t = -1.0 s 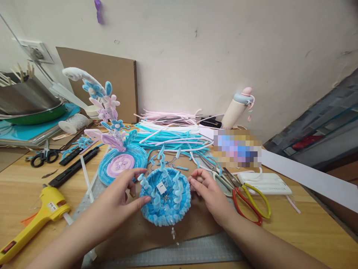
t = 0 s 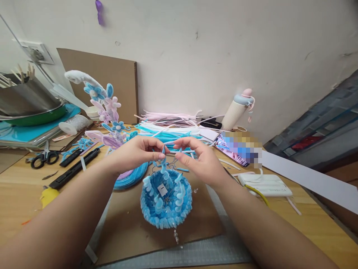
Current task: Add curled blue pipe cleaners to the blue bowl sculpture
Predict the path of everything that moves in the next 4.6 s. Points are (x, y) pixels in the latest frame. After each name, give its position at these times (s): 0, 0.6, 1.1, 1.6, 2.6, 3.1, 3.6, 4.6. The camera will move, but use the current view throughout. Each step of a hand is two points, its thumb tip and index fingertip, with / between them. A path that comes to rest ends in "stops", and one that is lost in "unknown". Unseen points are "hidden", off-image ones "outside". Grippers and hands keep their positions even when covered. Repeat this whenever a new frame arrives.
blue pipe cleaner bowl sculpture with curls: (166, 198) (166, 197) (166, 198) (166, 198) (166, 198) (166, 198) (166, 198) (162, 206)
left hand: (168, 157)/(166, 156) (168, 158)/(164, 157) (168, 155)/(164, 157) (169, 153)/(164, 153) (167, 155)/(165, 154) (168, 149)/(165, 154) (168, 148)/(164, 155) (147, 182)/(152, 183)
right hand: (175, 153)/(174, 145) (161, 159)/(162, 159) (159, 158)/(160, 158) (159, 157)/(161, 157) (160, 158)/(162, 157) (159, 157)/(160, 155) (159, 157)/(160, 156) (150, 171)/(142, 182)

